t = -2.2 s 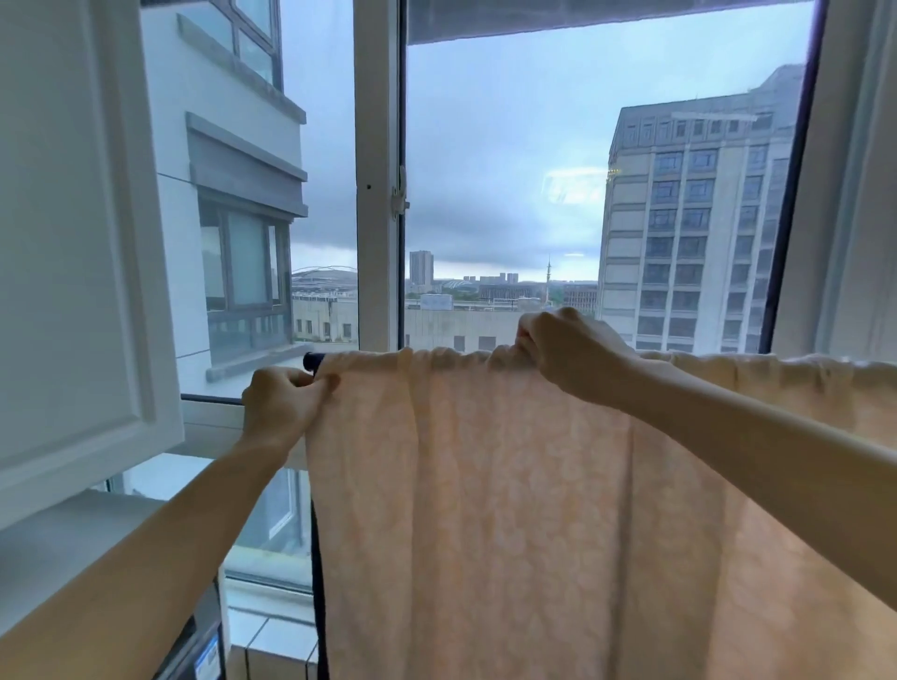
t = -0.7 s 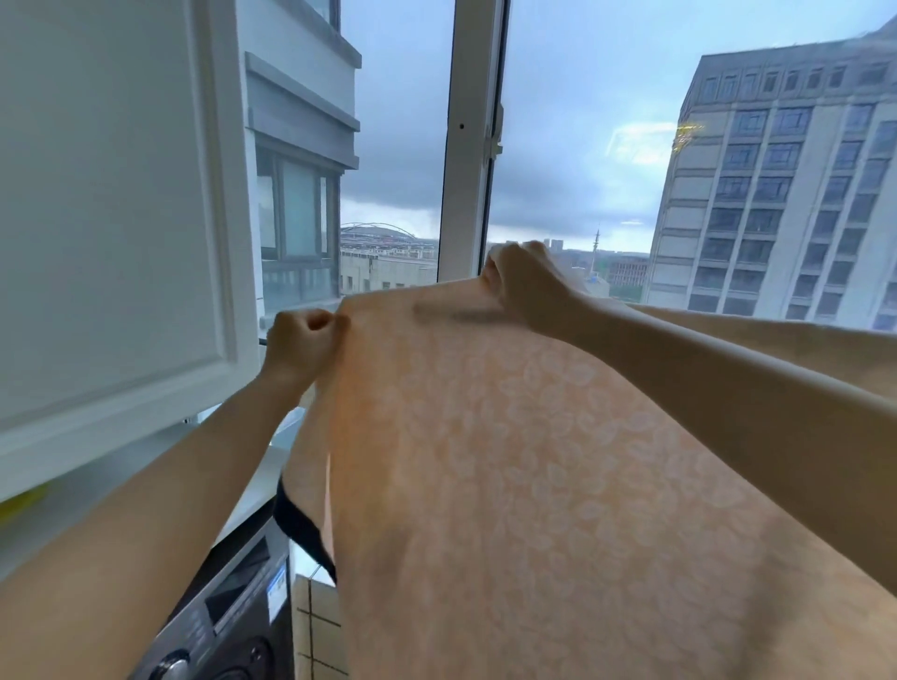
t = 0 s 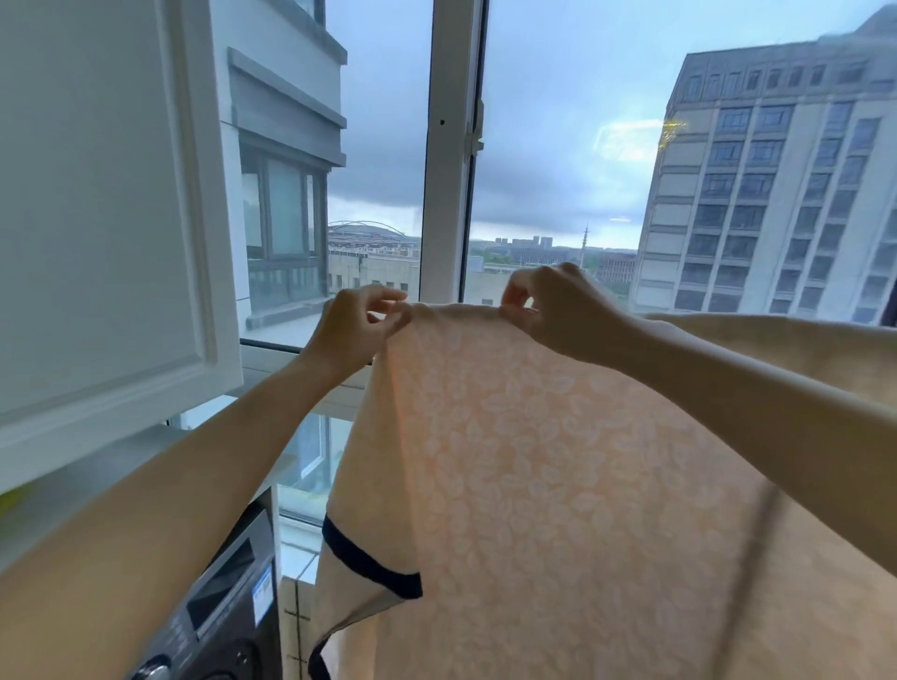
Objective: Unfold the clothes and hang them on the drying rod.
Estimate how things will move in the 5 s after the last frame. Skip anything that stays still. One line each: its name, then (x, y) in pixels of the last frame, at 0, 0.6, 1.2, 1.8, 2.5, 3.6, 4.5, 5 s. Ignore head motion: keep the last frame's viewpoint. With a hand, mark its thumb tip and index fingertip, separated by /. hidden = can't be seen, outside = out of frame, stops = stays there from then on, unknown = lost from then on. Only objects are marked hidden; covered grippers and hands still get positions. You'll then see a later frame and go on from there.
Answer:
peach patterned sheet with dark trim: (603, 498) (605, 504) (671, 505) (700, 520) (734, 507) outside outside outside
left hand: (408, 308)/(401, 289) (365, 307)/(372, 297) (507, 303)/(507, 309) (512, 289)/(496, 328) (581, 309)/(561, 325) (856, 326)/(822, 318) (872, 348)/(855, 314) outside
right hand: (502, 306)/(509, 308) (510, 298)/(513, 302) (639, 310)/(642, 313) (691, 258)/(691, 269) (746, 296)/(747, 323) outside outside outside

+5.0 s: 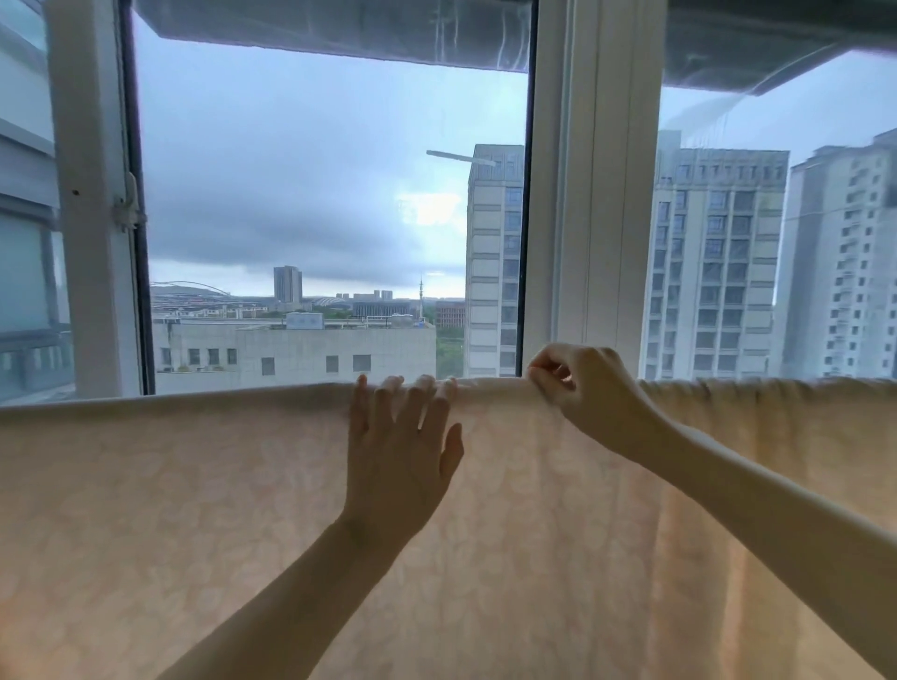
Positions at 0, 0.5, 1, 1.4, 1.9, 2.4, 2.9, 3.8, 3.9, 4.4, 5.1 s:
peach patterned sheet with dark trim: (469, 536) (470, 531) (497, 536) (591, 536) (662, 538) (644, 538) (668, 535) (692, 527) (705, 528) (700, 528) (771, 530)
left hand: (448, 419)/(434, 383) (423, 411)/(413, 384) (484, 425)/(468, 380) (584, 419)/(559, 384) (568, 402)/(548, 384) (580, 403)/(555, 381) (662, 414)/(642, 375) (650, 406)/(636, 374) (650, 405)/(635, 375) (660, 408)/(641, 376) (798, 426)/(768, 384)
right hand: (529, 374)/(526, 378) (561, 379)/(558, 382) (585, 366)/(584, 368) (607, 369)/(621, 386) (690, 392)/(684, 384) (734, 355)/(728, 356) (735, 362)/(730, 363) (811, 364)/(803, 363) (787, 377)/(784, 373) (786, 363)/(789, 375) (810, 370)/(808, 378)

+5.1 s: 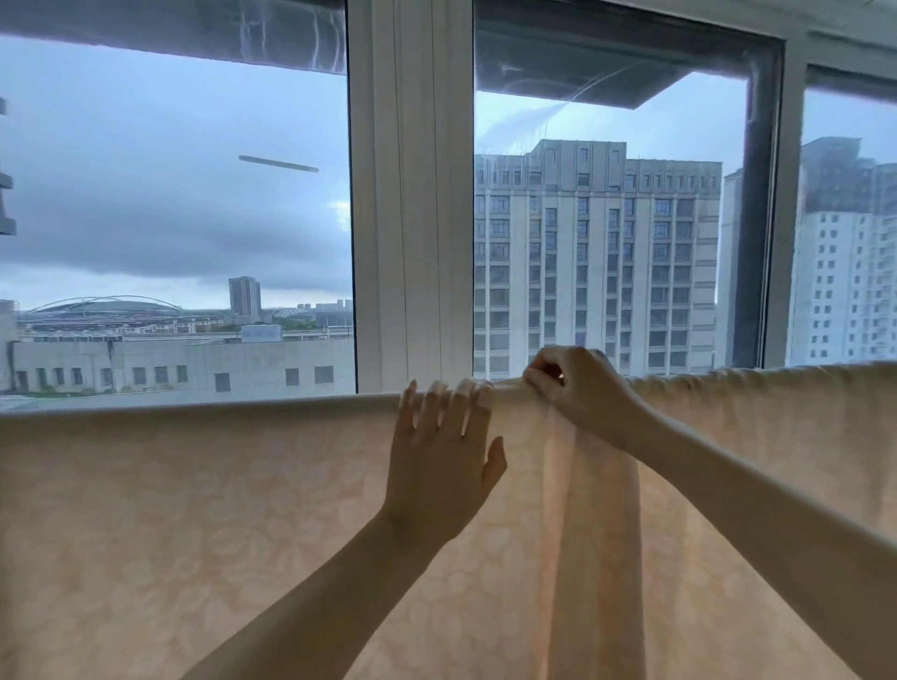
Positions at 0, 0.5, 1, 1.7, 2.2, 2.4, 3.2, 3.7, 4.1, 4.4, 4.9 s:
peach patterned sheet with dark trim: (462, 540) (553, 537) (581, 527) (588, 522) (594, 523) (595, 526) (596, 530) (626, 528) (631, 522) (632, 519) (692, 526)
left hand: (491, 432)/(477, 389) (519, 416)/(491, 391) (516, 403)/(494, 398) (508, 404)/(491, 396) (518, 405)/(498, 393) (512, 403)/(490, 395) (575, 412)/(530, 395) (635, 417)/(593, 392) (629, 415)/(591, 387) (621, 412)/(583, 386) (641, 412)/(588, 386)
right hand: (526, 374)/(524, 381) (583, 380)/(575, 378) (600, 377)/(599, 377) (638, 374)/(631, 381) (643, 374)/(644, 376) (638, 386)/(635, 379) (654, 368)/(657, 366) (667, 363)/(652, 353) (680, 364)/(671, 371) (735, 347)/(729, 352) (717, 376)/(712, 376)

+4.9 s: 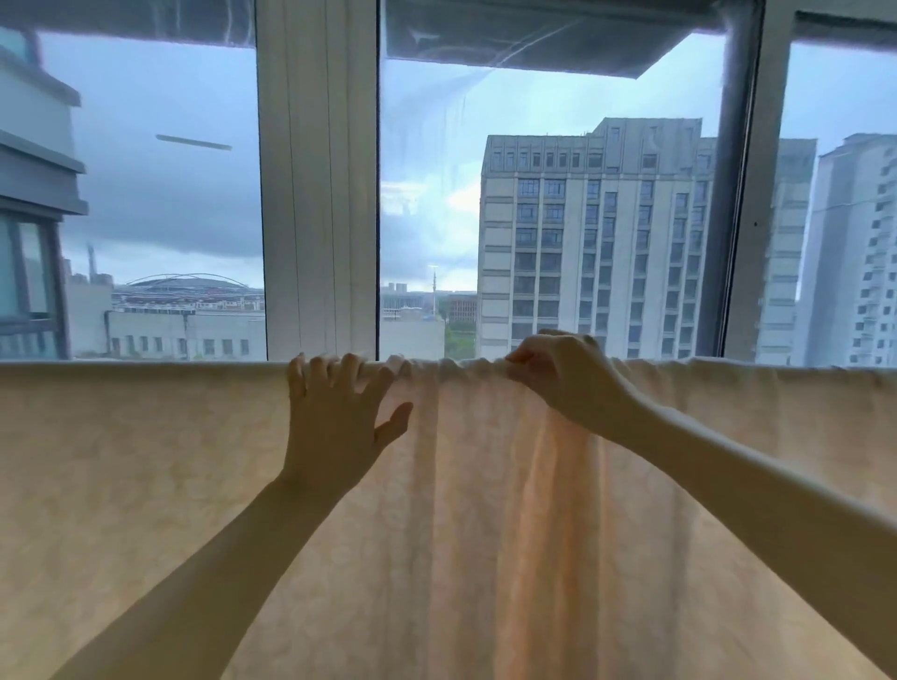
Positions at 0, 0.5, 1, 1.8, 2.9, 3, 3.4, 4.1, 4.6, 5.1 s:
peach patterned sheet with dark trim: (442, 522) (463, 526) (475, 518) (522, 511) (575, 502) (586, 502) (631, 513) (633, 509) (639, 508) (631, 504)
left hand: (409, 398)/(381, 369) (419, 398)/(389, 370) (483, 398)/(457, 371) (558, 404)/(537, 363) (601, 389)/(567, 369) (601, 395)/(563, 370) (606, 400)/(568, 366) (608, 404)/(565, 369) (610, 397)/(568, 366) (605, 398)/(559, 370)
right hand: (508, 366)/(510, 366) (585, 351)/(581, 348) (582, 351)/(577, 348) (619, 352)/(606, 359) (659, 360)/(650, 357) (661, 361)/(653, 358) (664, 360)/(652, 358) (696, 335)/(695, 341) (759, 353)/(749, 360) (668, 368)/(657, 357)

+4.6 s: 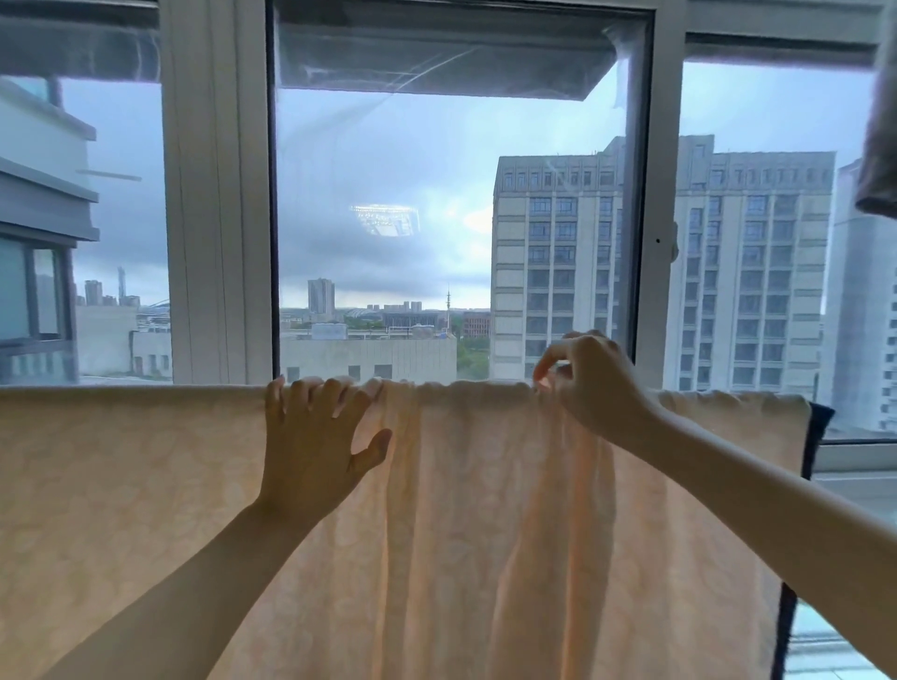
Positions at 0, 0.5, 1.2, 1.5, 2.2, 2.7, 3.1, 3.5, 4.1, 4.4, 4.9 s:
peach patterned sheet with dark trim: (399, 536) (392, 532) (389, 524) (391, 525) (389, 530) (396, 535) (419, 526) (430, 530) (440, 525) (444, 530) (444, 533)
left hand: (386, 420)/(364, 389) (383, 421)/(358, 392) (390, 424)/(369, 389) (387, 421)/(367, 385) (384, 423)/(366, 388) (427, 427)/(414, 383) (500, 433)/(480, 388) (495, 427)/(484, 379) stops
right hand: (552, 375)/(536, 382) (444, 390)/(442, 379) (536, 344)/(529, 359) (552, 358)/(545, 368) (498, 354)/(501, 369) (515, 370)/(516, 373) (536, 375)/(536, 388) (562, 398)/(562, 374) (635, 351)/(624, 359) (599, 390)/(584, 379) (601, 373)/(601, 388)

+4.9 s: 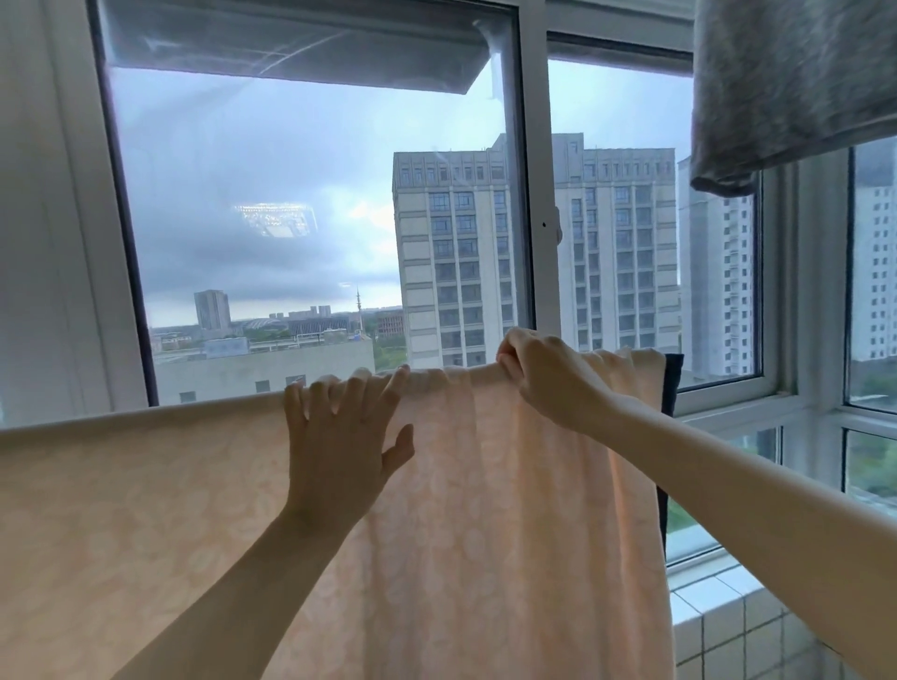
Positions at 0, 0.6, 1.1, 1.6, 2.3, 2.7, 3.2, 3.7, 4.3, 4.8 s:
peach patterned sheet with dark trim: (364, 538) (439, 533) (472, 532) (475, 520) (509, 509) (523, 500) (522, 499) (528, 496) (517, 500) (527, 500)
left hand: (401, 419)/(384, 371) (497, 418)/(467, 384) (549, 394)/(518, 374) (558, 396)/(535, 365) (558, 395)/(529, 364) (560, 389)/(527, 364) (556, 391)/(528, 361) (549, 391)/(530, 359) stops
right hand: (503, 351)/(504, 365) (549, 349)/(545, 356) (576, 360)/(554, 352) (639, 347)/(620, 339) (693, 327)/(688, 338) (632, 353)/(618, 343) (649, 325)/(651, 351) (656, 340)/(643, 339) (638, 355)/(629, 352) (667, 328)/(663, 336)

